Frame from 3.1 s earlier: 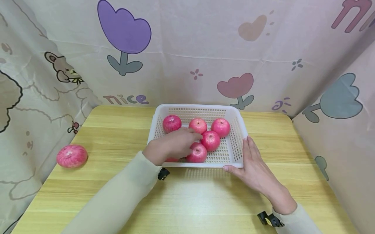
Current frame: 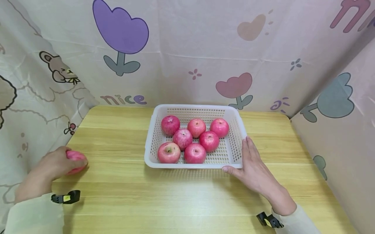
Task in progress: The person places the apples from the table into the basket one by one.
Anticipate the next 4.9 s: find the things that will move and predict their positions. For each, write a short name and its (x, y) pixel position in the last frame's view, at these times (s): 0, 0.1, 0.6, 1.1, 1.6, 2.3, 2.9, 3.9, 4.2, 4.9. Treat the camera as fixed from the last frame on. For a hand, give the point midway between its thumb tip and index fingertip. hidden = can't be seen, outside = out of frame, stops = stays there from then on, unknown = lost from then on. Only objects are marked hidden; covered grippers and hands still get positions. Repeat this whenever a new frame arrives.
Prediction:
pink-red streaked apple: (74, 162) (77, 160) (97, 144) (116, 134) (146, 129) (203, 131) (225, 142) (230, 154) (229, 154) (227, 154)
left hand: (69, 156) (72, 153) (92, 139) (114, 130) (144, 128) (201, 132) (224, 142) (233, 153) (231, 155) (229, 154)

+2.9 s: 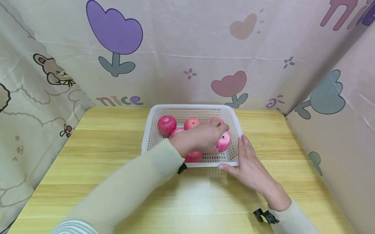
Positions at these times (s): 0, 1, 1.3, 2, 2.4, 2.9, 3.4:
pink-red streaked apple: (221, 140) (226, 152) (225, 152) stops
left hand: (220, 141) (229, 151) (227, 153) (225, 152) (225, 151) (191, 145) (170, 142)

